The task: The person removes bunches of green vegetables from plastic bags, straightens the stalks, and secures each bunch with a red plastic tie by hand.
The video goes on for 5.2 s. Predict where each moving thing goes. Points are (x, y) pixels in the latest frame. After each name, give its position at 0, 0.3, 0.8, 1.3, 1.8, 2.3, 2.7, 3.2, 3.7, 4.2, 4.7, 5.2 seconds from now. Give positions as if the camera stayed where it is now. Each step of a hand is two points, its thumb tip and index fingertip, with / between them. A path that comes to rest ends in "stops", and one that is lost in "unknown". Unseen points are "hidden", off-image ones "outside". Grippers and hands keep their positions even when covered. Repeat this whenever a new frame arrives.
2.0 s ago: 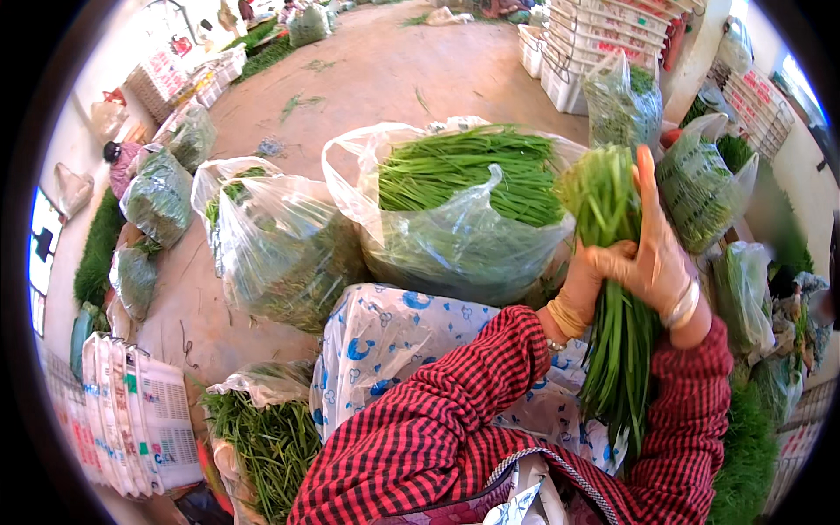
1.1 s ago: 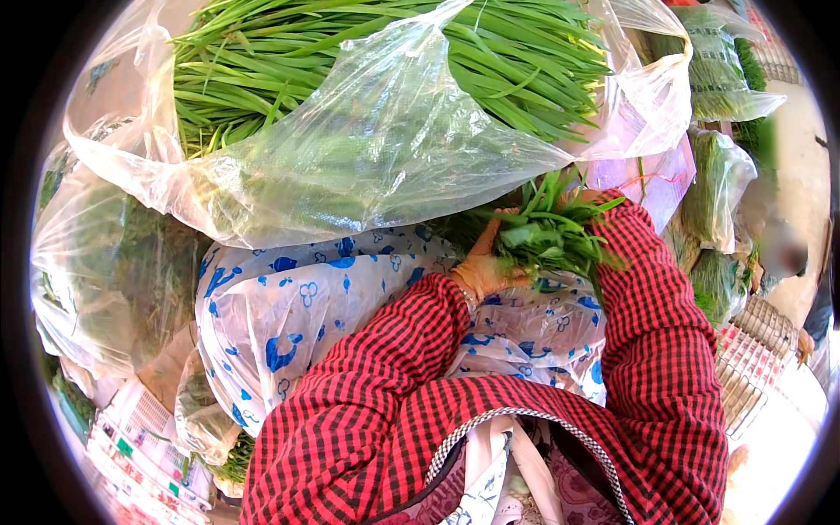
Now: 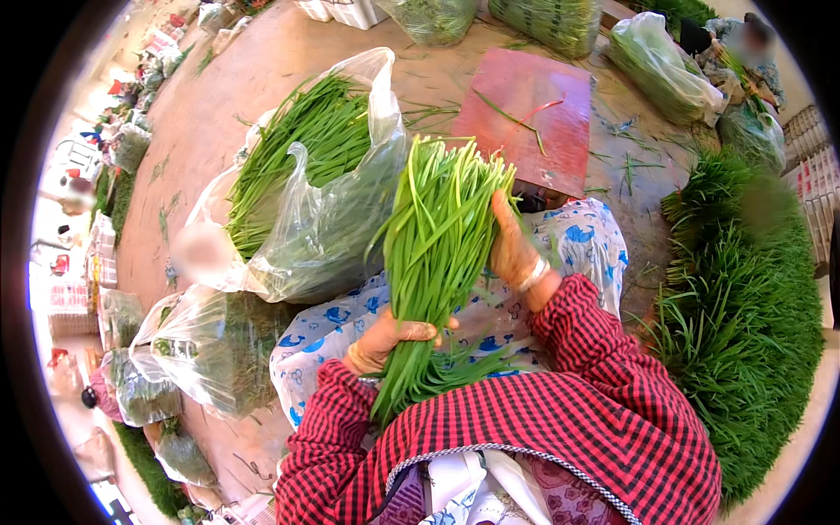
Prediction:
bunch of green garlic chives: (433, 262) (366, 277) (330, 330) (335, 322) (345, 314) (358, 321) (362, 318) (344, 322) (359, 323) (341, 319) (339, 324) (344, 318)
left hand: (429, 331)/(446, 305) (365, 374)/(368, 331) (348, 419)/(350, 381) (353, 408)/(358, 373) (359, 414)/(360, 380) (370, 404)/(356, 361) (369, 392)/(347, 349) (341, 385)/(308, 344) (347, 387)/(316, 344) (328, 383)/(296, 338) (332, 376)/(308, 333) (316, 379)/(299, 333)
right hand: (500, 187)/(457, 188) (428, 162)/(415, 172) (464, 184)/(465, 179) (390, 237)/(386, 238) (398, 218)/(394, 219) (417, 198)/(407, 203) (395, 283)/(395, 258) (412, 247)/(390, 202) (441, 199)/(432, 206) (429, 219)/(427, 229) (366, 313)/(367, 292) (471, 238)/(465, 224)

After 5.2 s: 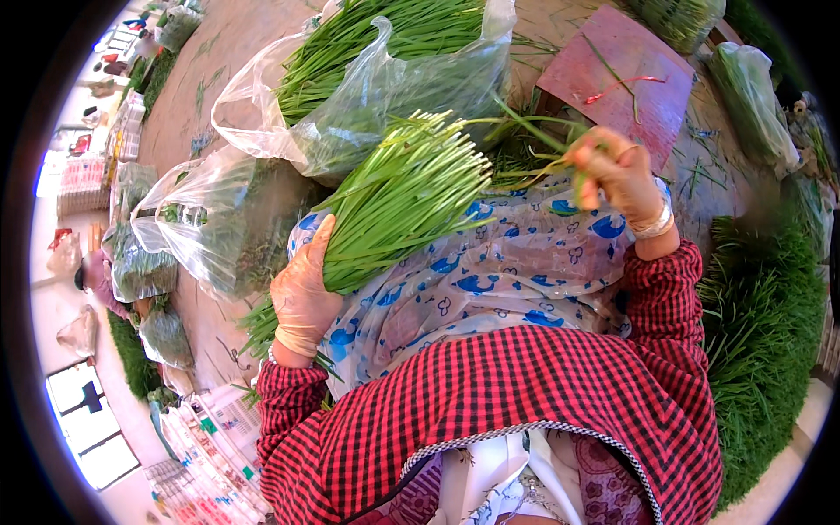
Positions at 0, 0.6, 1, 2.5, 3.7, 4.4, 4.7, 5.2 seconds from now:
bunch of green garlic chives: (387, 213) (386, 213) (387, 204) (406, 240) (378, 225) (376, 231) (374, 236) (362, 228)
left hand: (334, 276)/(331, 217) (342, 273)/(336, 218) (337, 271)/(339, 210) (336, 271)/(359, 230) (309, 270)/(327, 220) (309, 261)/(329, 219) (303, 266)/(313, 226) (296, 265)/(298, 225)
right hand: (560, 167)/(552, 152) (488, 180)/(490, 165) (448, 193)/(461, 179) (525, 135)/(521, 155) (470, 206)/(494, 186) (468, 249)/(472, 243) (529, 237)/(534, 239) (498, 218)/(509, 214)

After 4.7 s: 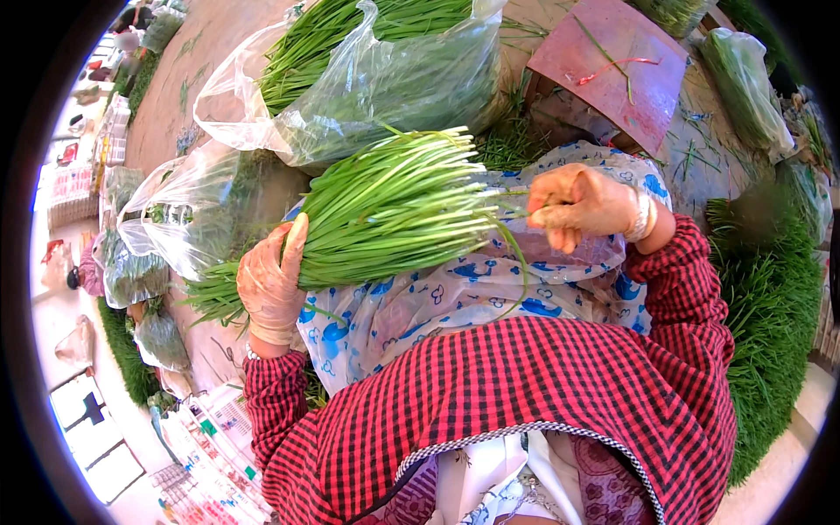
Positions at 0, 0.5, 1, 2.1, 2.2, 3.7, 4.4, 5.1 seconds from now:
bunch of green garlic chives: (367, 220) (354, 213) (390, 234) (364, 188) (354, 186) (393, 190) (388, 197) (318, 133)
left hand: (294, 255)/(303, 212) (287, 255)/(287, 212) (305, 259)/(320, 225) (321, 260)/(296, 214) (319, 263)/(297, 219) (373, 292)/(375, 250) (353, 303)/(356, 262) (327, 251)/(340, 229)
right hand: (532, 220)/(536, 221) (498, 199)/(509, 196) (445, 165)/(443, 127) (508, 115)/(511, 130) (509, 122)/(512, 135) (447, 107)/(437, 91) (543, 101)/(547, 77) (462, 171)/(424, 143)

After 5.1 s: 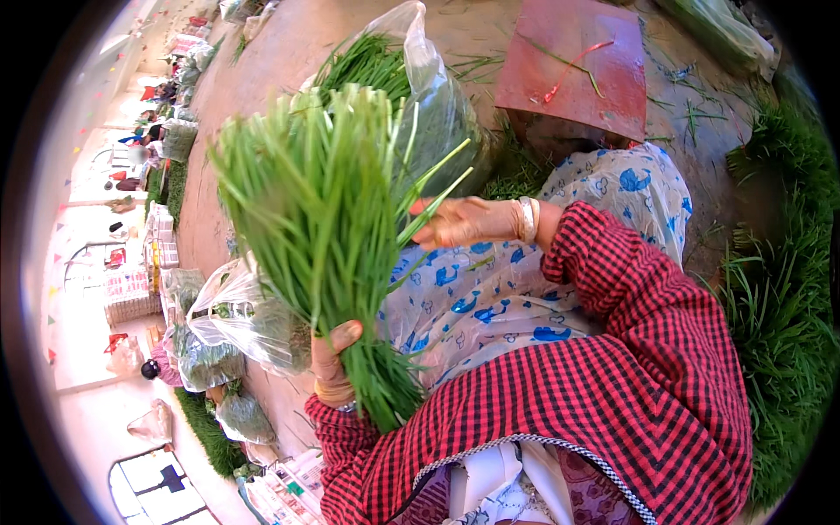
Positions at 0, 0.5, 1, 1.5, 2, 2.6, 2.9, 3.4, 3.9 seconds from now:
bunch of green garlic chives: (322, 243) (459, 158) (493, 173) (495, 183) (488, 161) (441, 239) (455, 253) (454, 259) (404, 251)
left hand: (351, 329)/(361, 309) (492, 242)/(416, 178) (403, 176)/(391, 185) (405, 201)/(412, 211) (307, 209)/(319, 172) (380, 204)/(380, 171) (368, 218)/(388, 168) (369, 217)/(377, 167) (323, 201)/(311, 176)
right hand: (437, 240)/(415, 219) (460, 147)/(434, 146) (506, 166)/(494, 168) (494, 196)/(481, 185) (494, 175)/(475, 162) (447, 285)/(453, 194) (463, 297)/(450, 199) (422, 232)/(419, 176) (453, 261)/(422, 191)

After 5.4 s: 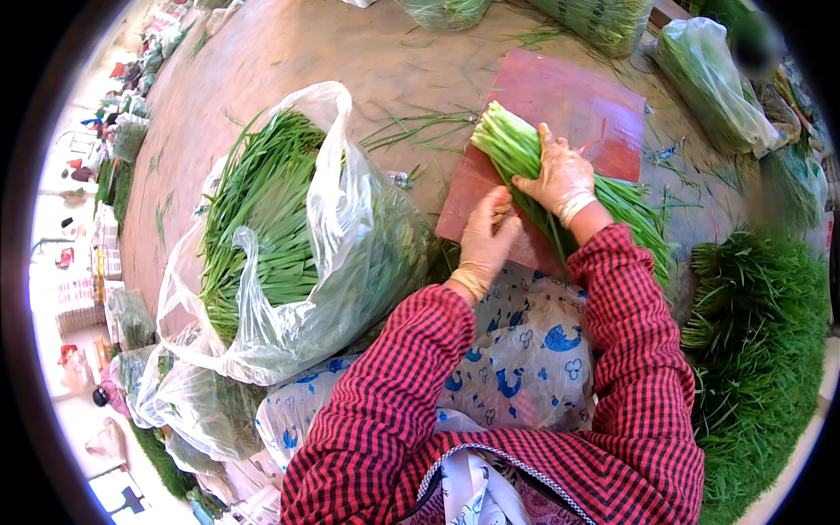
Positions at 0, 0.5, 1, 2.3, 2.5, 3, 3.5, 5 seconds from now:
bunch of green garlic chives: (558, 184) (553, 190) hidden hidden (280, 285) stops
bunch of green garlic chives: hidden hidden hidden (222, 254) (224, 272) (225, 291) (231, 195) (87, 367)
left hand: (512, 221)/(499, 190) (313, 290)/(317, 268) (212, 289)/(200, 282) (220, 307)/(220, 296) (202, 309)/(204, 290) (197, 297)/(204, 279) (198, 311)/(204, 285) unknown
right hand: (517, 182)/(547, 125) (527, 162)/(561, 101) (224, 265)/(212, 243) (231, 267)/(216, 223) (240, 285)/(214, 246) (244, 303)/(221, 271) (218, 211)/(227, 185) (82, 269)/(101, 271)

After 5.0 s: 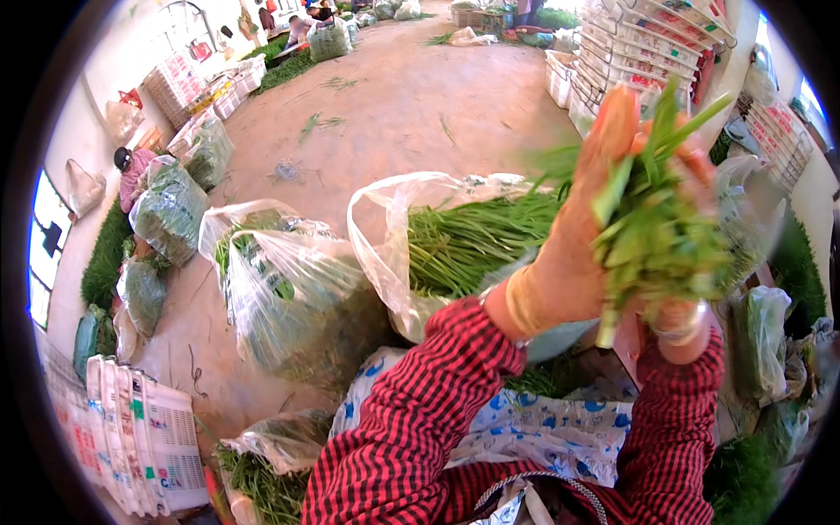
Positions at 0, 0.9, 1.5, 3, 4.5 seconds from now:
bunch of green garlic chives: (652, 223) (593, 455) (597, 436) (565, 401) (499, 420)
left hand: (662, 293)/(606, 108) (582, 399)/(592, 408) (571, 405)/(594, 422) (537, 455)/(547, 420) (479, 469)/(486, 435)
right hand: (657, 188)/(614, 179) (575, 445)/(598, 421) (571, 422)/(599, 414) (642, 345)/(639, 330) (601, 386)/(629, 348)

